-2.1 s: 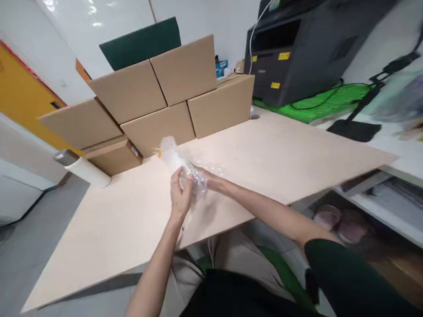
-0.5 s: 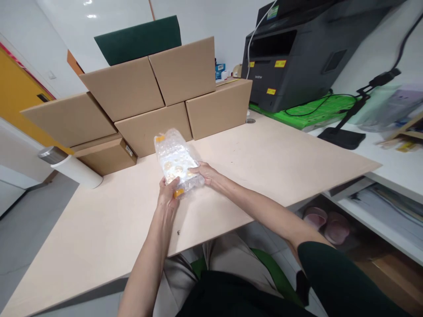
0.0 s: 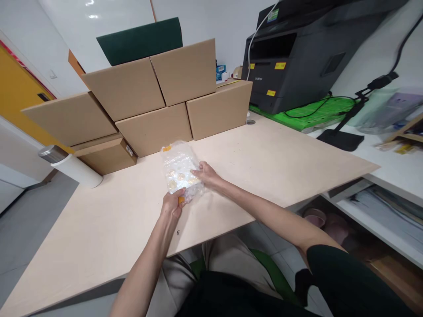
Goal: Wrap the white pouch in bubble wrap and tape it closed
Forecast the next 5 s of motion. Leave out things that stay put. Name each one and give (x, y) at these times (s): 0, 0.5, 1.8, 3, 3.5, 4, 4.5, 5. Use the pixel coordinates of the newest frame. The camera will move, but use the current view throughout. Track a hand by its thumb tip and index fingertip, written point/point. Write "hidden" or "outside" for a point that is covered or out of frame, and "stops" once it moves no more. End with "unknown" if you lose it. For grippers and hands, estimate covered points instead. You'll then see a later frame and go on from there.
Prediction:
white pouch with yellow print: (182, 175) (184, 181) (182, 184) (184, 178) (180, 180) stops
clear bubble wrap sheet with orange tape: (182, 173) (186, 180) (186, 193) (190, 187) stops
left hand: (186, 189)/(182, 186) (177, 179)/(182, 181) unknown
right hand: (190, 171)/(193, 165) (189, 181)/(186, 176) (191, 169)/(190, 161) (193, 170)/(197, 160) (194, 175)/(198, 178) (186, 186)/(186, 173) (186, 180)/(185, 171) (196, 194)/(190, 167)

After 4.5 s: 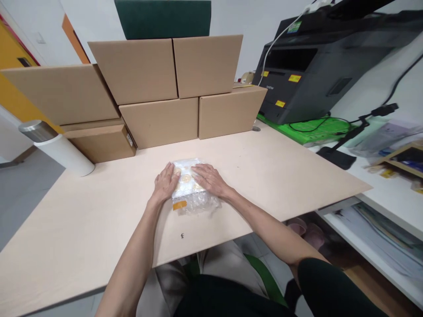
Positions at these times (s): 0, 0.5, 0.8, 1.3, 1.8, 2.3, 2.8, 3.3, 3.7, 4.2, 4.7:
white pouch with yellow print: (188, 180) (189, 180) (191, 181) (192, 179) (194, 177) (201, 170) (190, 154) (172, 197) stops
clear bubble wrap sheet with orange tape: (192, 187) (192, 187) (194, 188) (194, 185) (197, 183) (198, 178) (185, 162) (184, 177) (180, 176) (176, 188) (179, 193)
left hand: (178, 174)/(174, 164) (180, 196)/(175, 166) (179, 202)/(174, 168) (181, 198)/(169, 170) (183, 189)/(175, 170) (190, 186)/(194, 176) (155, 146)/(152, 148) (126, 211)/(102, 213) (161, 208)/(153, 198) (102, 241)/(83, 233) (113, 241)/(115, 230)
right hand: (193, 179)/(191, 169) (203, 195)/(197, 166) (209, 202)/(198, 168) (209, 196)/(202, 162) (212, 169)/(210, 165) (210, 168)/(206, 166) (208, 167)/(206, 160) (218, 171)/(217, 167) (221, 170)/(220, 166) (232, 170)/(231, 170) (235, 177)/(230, 176)

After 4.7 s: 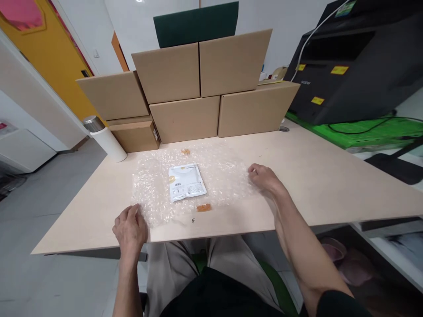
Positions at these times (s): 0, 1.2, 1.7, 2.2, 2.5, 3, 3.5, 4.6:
white pouch with yellow print: (186, 181) (186, 181) (186, 181) (174, 194) (149, 201) (127, 212) (129, 207) (210, 178)
clear bubble wrap sheet with orange tape: (194, 181) (191, 187) (194, 188) (194, 188) (194, 188) (194, 188) (194, 188) (218, 174)
left hand: (138, 212)/(139, 205) (135, 217)/(139, 209) (169, 196)/(165, 186) (182, 191)/(180, 185) (171, 193)/(168, 181) (144, 203)/(146, 196) (141, 202)/(133, 196) (220, 177)/(209, 177)
right hand: (252, 175)/(247, 173) (219, 181)/(215, 174) (224, 181)/(222, 172) (205, 181)/(208, 176) (200, 181)/(203, 171) (171, 197)/(174, 189) (161, 200)/(166, 199) (219, 179)/(214, 177)

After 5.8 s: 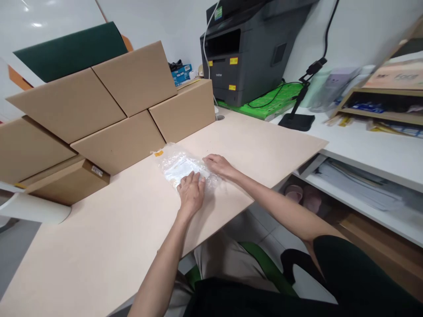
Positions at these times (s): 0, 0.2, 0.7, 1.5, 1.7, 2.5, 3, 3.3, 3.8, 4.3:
white pouch with yellow print: (184, 173) (185, 171) (184, 183) (162, 205) (156, 197) (158, 192) (159, 191) (160, 190) (156, 189) (149, 195)
clear bubble wrap sheet with orange tape: (188, 172) (186, 170) (185, 183) (162, 213) (157, 203) (162, 198) (163, 197) (164, 196) (162, 189) (160, 194)
left hand: (202, 179)/(200, 174) (194, 178)/(194, 173) (181, 178)/(179, 176) (147, 207)/(146, 197) (142, 197)/(132, 193) (162, 198)/(152, 185) (161, 201)/(148, 186) (156, 193)/(145, 183) (169, 208)/(169, 193) (139, 205)/(139, 193)
right hand: (203, 160)/(203, 164) (194, 164)/(200, 160) (192, 172)/(194, 165) (181, 165)/(167, 184) (158, 186)/(161, 179) (160, 197)/(159, 183) unknown

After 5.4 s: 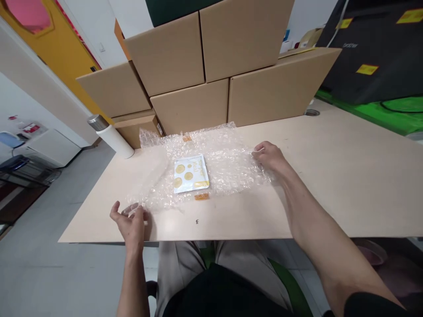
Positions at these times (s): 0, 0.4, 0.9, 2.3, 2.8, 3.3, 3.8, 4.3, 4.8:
white pouch with yellow print: (192, 173) (192, 173) (190, 176) (158, 181) (187, 160) (191, 170) (194, 171) (198, 162) (231, 159)
clear bubble wrap sheet with orange tape: (200, 167) (200, 168) (203, 169) (201, 169) (219, 167) (215, 166) (214, 170) (218, 163) (240, 157)
left hand: (144, 206)/(120, 201) (161, 193)/(163, 191) (174, 178)/(174, 184) (143, 189)/(141, 192) (194, 163)/(195, 154) (211, 175)/(207, 169) (181, 177)/(179, 179) (194, 169)/(191, 167) (239, 150)/(221, 144)
right hand: (253, 155)/(254, 152) (259, 163)/(256, 155) (258, 165)/(254, 158) (258, 165)/(254, 158) (258, 165)/(252, 157) (233, 157)/(226, 153) (209, 180)/(202, 178) (246, 151)/(253, 151) (245, 151)/(251, 148)

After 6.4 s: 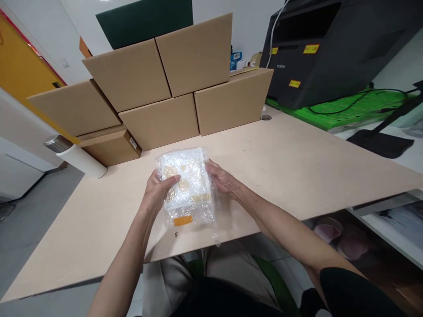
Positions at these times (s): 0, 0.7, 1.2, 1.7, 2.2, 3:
left hand: (181, 177)/(171, 169) (179, 173)/(165, 163) (194, 188)/(183, 168) (188, 199)/(181, 169) (183, 206)/(176, 170) (173, 176)/(168, 167)
right hand: (205, 161)/(194, 160) (198, 165)/(202, 155) (195, 174)/(196, 162) (191, 186)/(186, 169) unknown

